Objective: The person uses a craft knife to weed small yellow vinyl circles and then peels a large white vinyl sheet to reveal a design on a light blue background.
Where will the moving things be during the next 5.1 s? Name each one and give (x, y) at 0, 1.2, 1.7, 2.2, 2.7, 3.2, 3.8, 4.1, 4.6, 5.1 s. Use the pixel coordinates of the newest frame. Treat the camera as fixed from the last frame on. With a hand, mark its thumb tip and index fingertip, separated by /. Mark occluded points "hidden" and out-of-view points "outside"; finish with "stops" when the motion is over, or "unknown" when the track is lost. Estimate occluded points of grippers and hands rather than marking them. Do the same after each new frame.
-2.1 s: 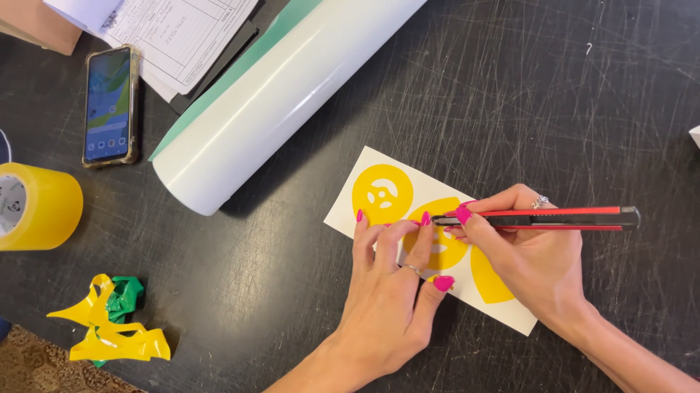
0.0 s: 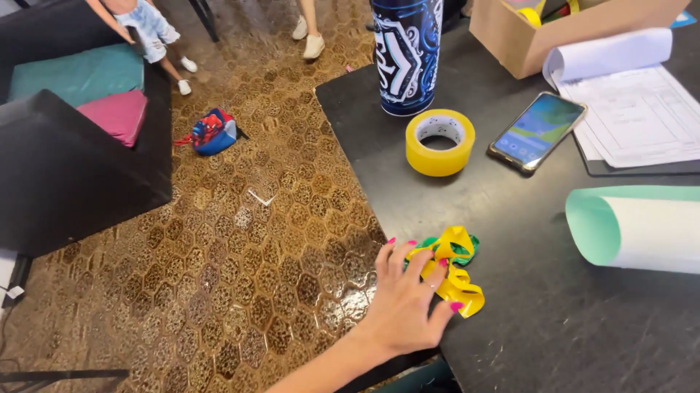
left hand: (457, 305)/(442, 269) outside outside outside outside outside outside outside outside outside

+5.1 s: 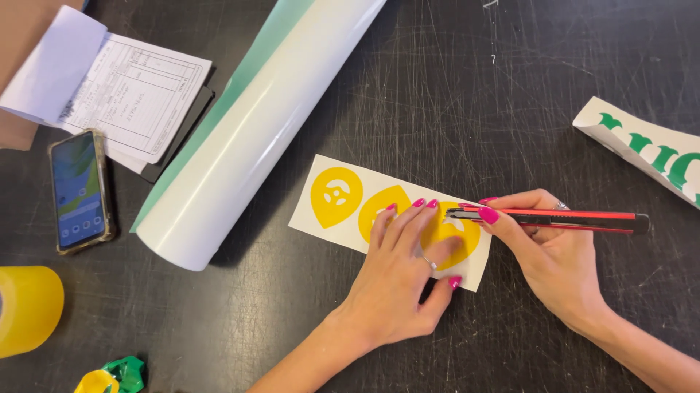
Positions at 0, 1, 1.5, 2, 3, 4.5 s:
red and black craft knife: (549, 218) (547, 225) (543, 227) (539, 224) (531, 224) (540, 226)
left hand: (451, 283)/(458, 245) (126, 353)/(135, 341) (186, 383)/(176, 346) (436, 291)/(438, 250) (429, 284)/(424, 240) (448, 272)/(445, 244)
right hand: (488, 214)/(487, 209) (489, 218)/(486, 217) (482, 226)/(483, 227) (479, 224)/(477, 225) (470, 225)/(468, 226) (481, 226)/(485, 238)

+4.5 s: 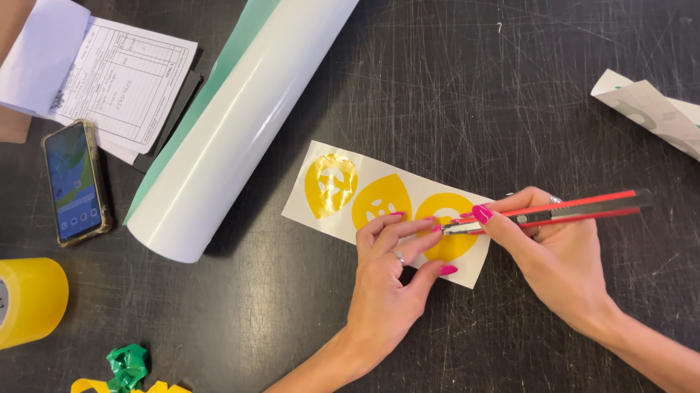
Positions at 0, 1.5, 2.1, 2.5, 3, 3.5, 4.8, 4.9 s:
red and black craft knife: (547, 213) (546, 203) (561, 203) (561, 207) (551, 207) stops
tiny yellow vinyl scrap: hidden (435, 286) (442, 283) (447, 285) (446, 287) (448, 279) (444, 271) (442, 270)
left hand: (447, 262)/(444, 233) (449, 285)/(441, 240) (456, 283)/(450, 239) (459, 286)/(458, 240) (458, 285)/(454, 243) (459, 277)/(433, 219) (453, 266)/(441, 216) (450, 269)/(442, 216)
right hand: (483, 213)/(487, 225) (479, 203)/(487, 206) (490, 198)/(500, 201) (492, 205)/(500, 205) (481, 210)/(491, 205) (486, 199)/(491, 207) (478, 207)/(488, 207) (484, 206)/(491, 207)

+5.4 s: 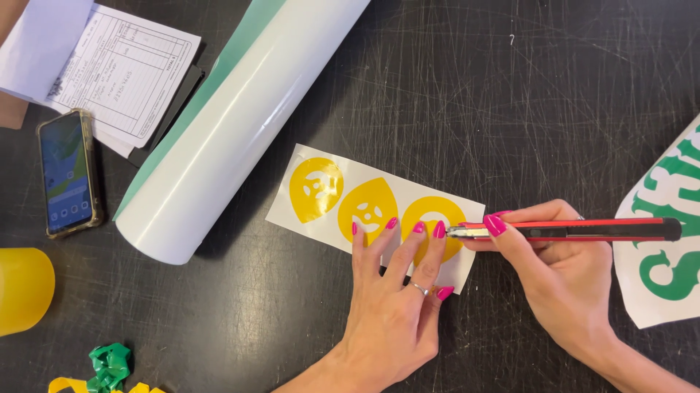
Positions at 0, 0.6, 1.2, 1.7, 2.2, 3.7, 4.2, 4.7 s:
red and black craft knife: (564, 230) (532, 198) (533, 200) (536, 201) (544, 208) (536, 197) (534, 296) (472, 302)
left hand: (430, 294)/(442, 236) (416, 268)/(416, 280) (439, 276)/(422, 219) (434, 277)/(428, 219) (418, 265)/(425, 219) (406, 257)/(408, 257) (409, 269)/(406, 265) (404, 266)/(404, 267)
right hand: (494, 218)/(497, 232) (463, 202)/(476, 193) (465, 204)/(481, 208) (470, 200)/(485, 207) (476, 202)/(496, 211) (498, 185)/(505, 208) (467, 250)/(470, 250) (454, 269)/(432, 245)

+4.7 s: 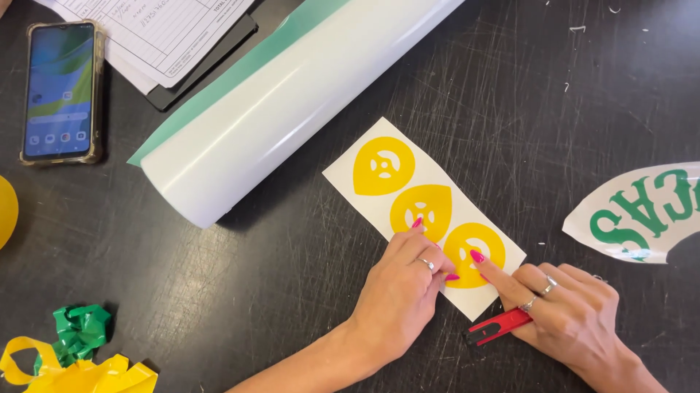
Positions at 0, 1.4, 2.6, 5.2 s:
red and black craft knife: (516, 318) (508, 317) (531, 336) outside
large white vinyl sheet with light blue backing: (290, 96) (290, 96) (290, 96) (323, 43)
left hand: (443, 272)/(448, 273) (446, 269)/(447, 272) (450, 274)/(451, 269) (250, 181)/(256, 141)
right hand: (499, 284)/(481, 257) (492, 291)/(476, 254) (517, 285)/(502, 274) outside

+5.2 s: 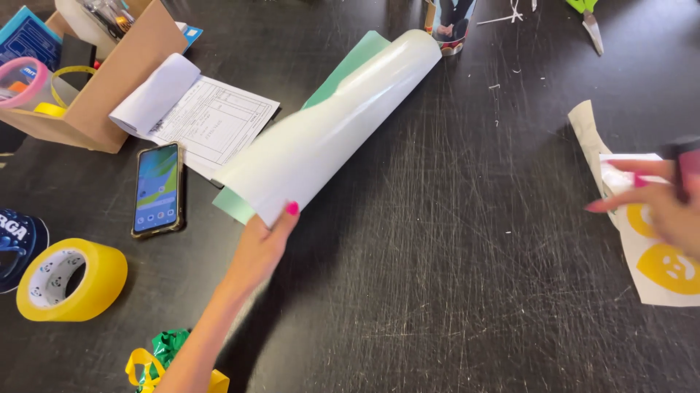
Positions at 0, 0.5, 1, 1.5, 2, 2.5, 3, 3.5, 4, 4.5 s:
red and black craft knife: (685, 171) (651, 197) (667, 224) (573, 222) (614, 199) (601, 186) (562, 197) (585, 182) stops
large white vinyl sheet with light blue backing: (326, 126) (257, 239) (326, 244) (401, 246) (427, 240) (431, 251) (408, 247) (416, 233) (393, 276) (393, 272)
tiny yellow vinyl scrap: hidden (166, 315) (110, 296) (218, 296) (378, 295) (380, 303) (481, 276) (471, 273) (469, 318) (539, 258)
left hand: (294, 203)/(294, 186) (150, 278)/(172, 252) (144, 278)/(143, 272) (284, 252)/(274, 210) (389, 297)/(374, 238) (391, 306)/(385, 246) (490, 284)/(483, 217) (477, 280)/(464, 204) (475, 325)/(454, 240) (552, 259)/(544, 210)
right hand: (611, 178)/(587, 165) (601, 183)/(575, 144) (630, 192)/(612, 168) (536, 219)/(563, 245) (565, 219)/(563, 196) (560, 179)/(580, 204) (529, 201)/(576, 220) (556, 178)/(592, 197) (543, 186)/(548, 199) (545, 191)/(548, 191)

